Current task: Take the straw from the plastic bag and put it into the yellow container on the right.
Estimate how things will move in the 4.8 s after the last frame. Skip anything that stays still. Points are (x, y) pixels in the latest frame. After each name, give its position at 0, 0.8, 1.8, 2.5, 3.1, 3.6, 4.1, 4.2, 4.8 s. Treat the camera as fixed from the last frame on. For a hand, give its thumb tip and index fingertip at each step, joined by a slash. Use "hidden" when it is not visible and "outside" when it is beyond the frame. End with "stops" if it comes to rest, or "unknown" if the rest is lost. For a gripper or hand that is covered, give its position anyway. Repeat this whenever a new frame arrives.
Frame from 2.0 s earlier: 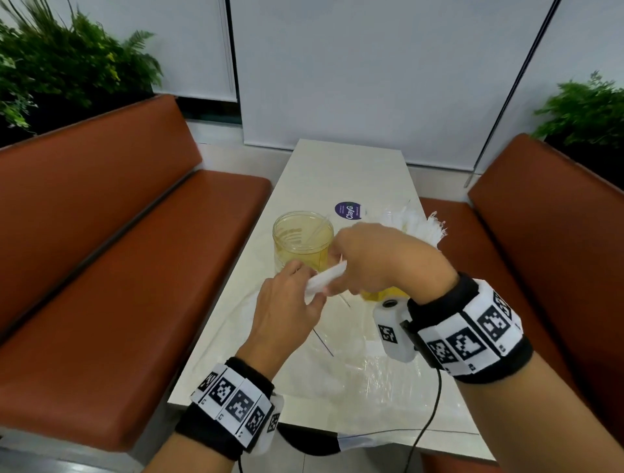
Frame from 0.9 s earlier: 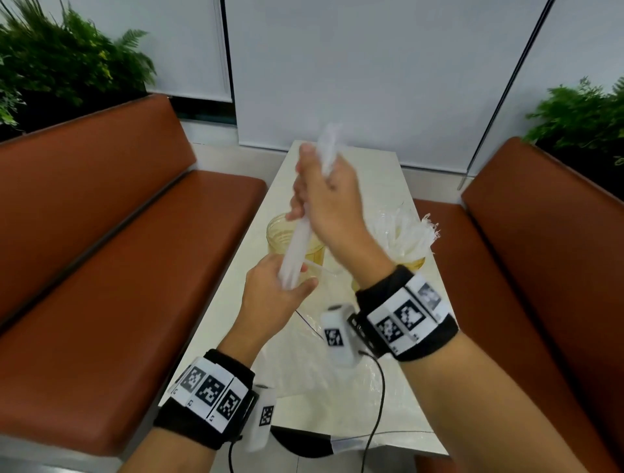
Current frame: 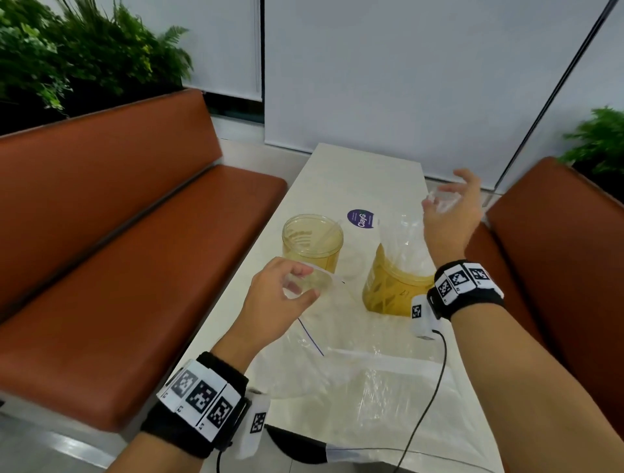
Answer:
clear zip bag of white straws: (297, 336) (301, 335) (306, 339) (305, 312) (246, 346) (284, 345) (306, 349) (308, 348) (323, 328)
bunch of white wrapped straws: hidden hidden hidden (322, 328) (319, 315) (326, 278) (335, 232) (359, 208) (436, 210)
left hand: (319, 290)/(313, 273) (296, 293)/(315, 274) (284, 313)/(321, 286) (340, 386)/(334, 306) (306, 325)/(305, 314) (321, 291)/(311, 285) (338, 288)/(321, 280) (343, 293)/(317, 287) (335, 293)/(329, 279)
right hand: (428, 200)/(449, 176) (421, 211)/(428, 209) (306, 345)/(309, 345) (304, 330)/(296, 331) (316, 306)/(343, 305) (379, 200)/(359, 215) (317, 209)/(315, 232) (351, 164)/(348, 191) (421, 191)/(418, 203)

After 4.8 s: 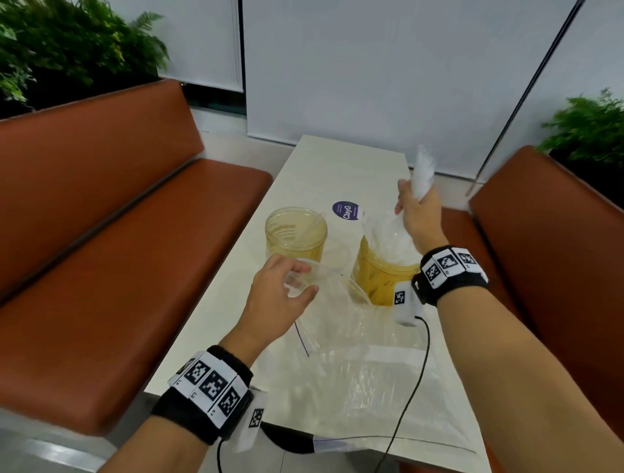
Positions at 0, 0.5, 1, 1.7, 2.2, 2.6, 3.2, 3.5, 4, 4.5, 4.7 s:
clear zip bag of white straws: (307, 322) (313, 321) (316, 321) (321, 320) (292, 304) (247, 283) (294, 308) (299, 309) (258, 322) (271, 275) (271, 275)
bunch of white wrapped straws: (417, 200) (411, 216) hidden hidden hidden hidden hidden hidden hidden hidden hidden
thin bunch of white wrapped straws: hidden hidden hidden hidden hidden hidden (270, 282) (277, 283) (388, 263) (355, 215) (365, 228)
left hand: (318, 287)/(311, 273) (316, 281)/(311, 269) (316, 282)/(312, 271) (295, 289)/(318, 267) (296, 309)/(330, 274) (306, 326)/(345, 312) (237, 277)/(242, 277) (252, 264)/(260, 261) (196, 286)/(199, 297) (327, 233)/(304, 209) (377, 194)/(383, 192)
right hand: (403, 182)/(400, 193) (425, 168)/(429, 144) (403, 177)/(400, 168) (401, 213)/(413, 207) (315, 321)/(320, 322) unknown

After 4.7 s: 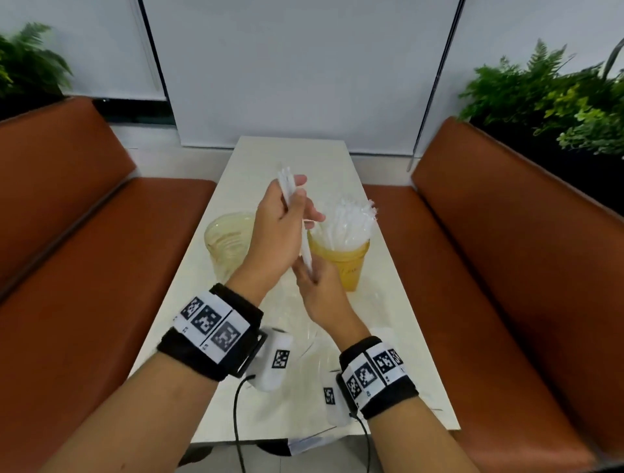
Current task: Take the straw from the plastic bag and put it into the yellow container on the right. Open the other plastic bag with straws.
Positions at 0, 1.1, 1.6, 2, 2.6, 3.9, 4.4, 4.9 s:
clear zip bag of transparent straws: (336, 366) (336, 366) (336, 366) (336, 366) (336, 366) (327, 215) (250, 224) (269, 296)
left hand: (300, 187)/(306, 183) (337, 216)/(335, 197) (331, 206)/(330, 193) (334, 211)/(330, 198) (301, 218)/(296, 197) (254, 283)/(265, 263) (191, 168)/(199, 191) (246, 260)/(250, 273)
right hand: (292, 256)/(306, 278) (333, 193)/(331, 190) (346, 190)/(345, 190) (346, 196)/(350, 194) (372, 216)/(375, 215) (388, 227)/(383, 232) (314, 240)/(325, 278) (267, 282)/(264, 267)

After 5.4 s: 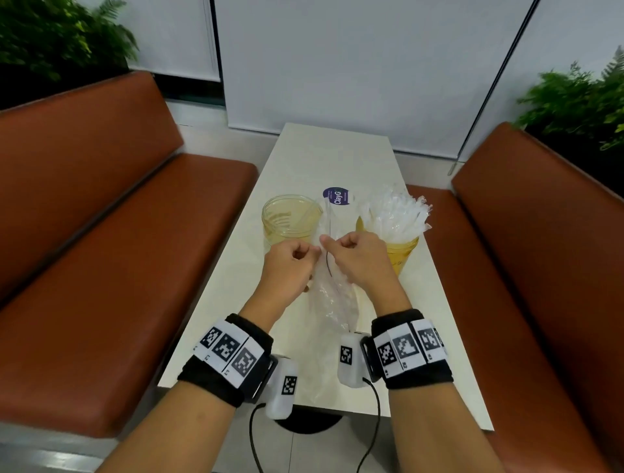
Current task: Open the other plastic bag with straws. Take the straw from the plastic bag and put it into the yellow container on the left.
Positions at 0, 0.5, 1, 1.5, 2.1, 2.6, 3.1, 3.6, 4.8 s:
clear zip bag of transparent straws: (331, 278) (326, 279) (326, 277) (324, 275) (321, 293) (307, 300) (310, 303) (311, 299) (268, 296)
bunch of transparent wrapped straws: hidden hidden hidden hidden hidden hidden (287, 251) (275, 220) (290, 195)
left hand: (318, 246)/(322, 253) (324, 247)/(327, 253) (315, 249)/(322, 260) (304, 240)/(315, 245) (265, 258)/(286, 234) (277, 266)/(292, 232) (304, 268)/(290, 226) (302, 240)/(293, 221) (236, 274)/(228, 258)
right hand: (323, 235)/(334, 254) (324, 238)/(327, 254) (326, 245)/(328, 257) (347, 241)/(339, 245) (395, 256)/(371, 251) (305, 231)/(323, 235) (292, 239)/(299, 231) (242, 229)/(272, 186) (279, 185)/(279, 192)

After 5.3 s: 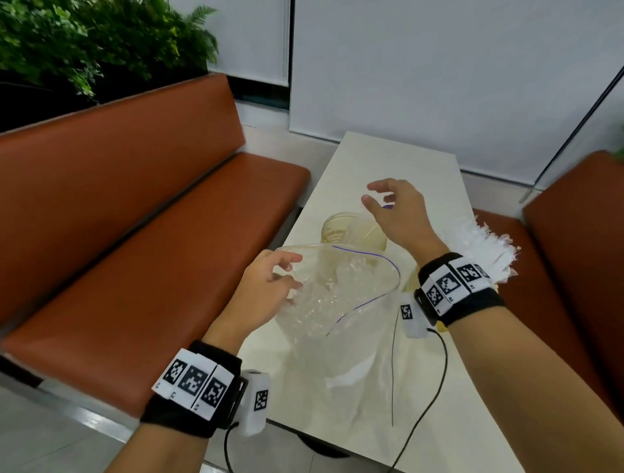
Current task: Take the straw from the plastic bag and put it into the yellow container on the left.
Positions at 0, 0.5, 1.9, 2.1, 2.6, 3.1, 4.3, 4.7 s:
clear zip bag of transparent straws: (339, 317) (340, 330) (333, 330) (322, 336) (309, 320) (313, 319) (326, 336) (326, 339)
bunch of transparent wrapped straws: hidden hidden (293, 241) (304, 219) (379, 152) (358, 233) (358, 233) hidden
left hand: (293, 281)/(304, 261) (285, 276)/(314, 255) (323, 268)/(320, 267) (333, 286)/(312, 276) (289, 288)/(279, 271) (289, 284)/(281, 268) (295, 273)/(295, 248) (348, 299)/(308, 251)
right hand: (364, 195)/(367, 189) (299, 302)/(318, 287) (276, 240)/(289, 250) (287, 169)/(286, 196) (380, 113)/(371, 138) (355, 190)/(379, 158) (291, 267)/(310, 268) (269, 219)/(289, 224)

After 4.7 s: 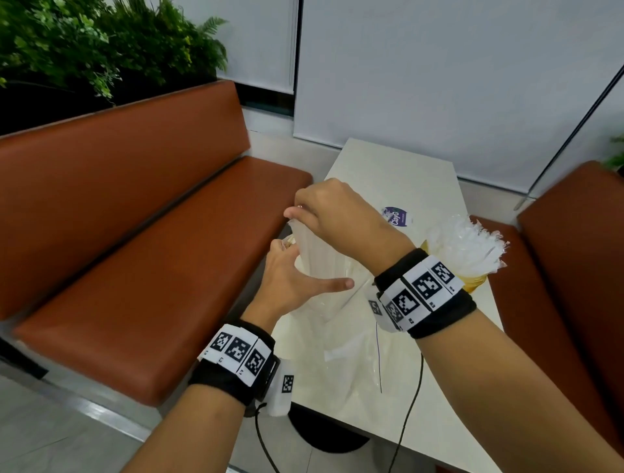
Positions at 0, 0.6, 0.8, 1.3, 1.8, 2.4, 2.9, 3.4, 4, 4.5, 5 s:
clear zip bag of transparent straws: (331, 317) (329, 311) (328, 309) (304, 302) (307, 294) (320, 296) (323, 311) (326, 306) (330, 306) (330, 304) (313, 294)
bunch of transparent wrapped straws: (314, 249) (296, 237) (301, 219) (387, 92) (355, 195) (355, 214) (355, 214) (355, 214) (355, 214) (355, 214) hidden
bunch of transparent wrapped straws: hidden hidden hidden hidden hidden hidden hidden hidden (289, 231) (291, 232) (374, 104)
left hand: (352, 279)/(316, 239) (314, 262)/(302, 238) (335, 269)/(308, 245) (303, 281)/(286, 256) (298, 260)/(286, 242) (277, 258)/(297, 236) (283, 255)/(298, 231) (293, 266)/(293, 234) (347, 262)/(319, 221) (318, 240)/(310, 239) (306, 269)/(290, 251)
right hand: (284, 205)/(301, 212) (263, 252)/(283, 237) (276, 225)/(283, 223) (376, 59)/(382, 66) (340, 195)/(360, 180) (353, 177)/(355, 191) (298, 263)/(312, 239) (304, 246)/(317, 240) (264, 217)/(276, 209) (266, 239)/(277, 232) (356, 57)/(358, 80)

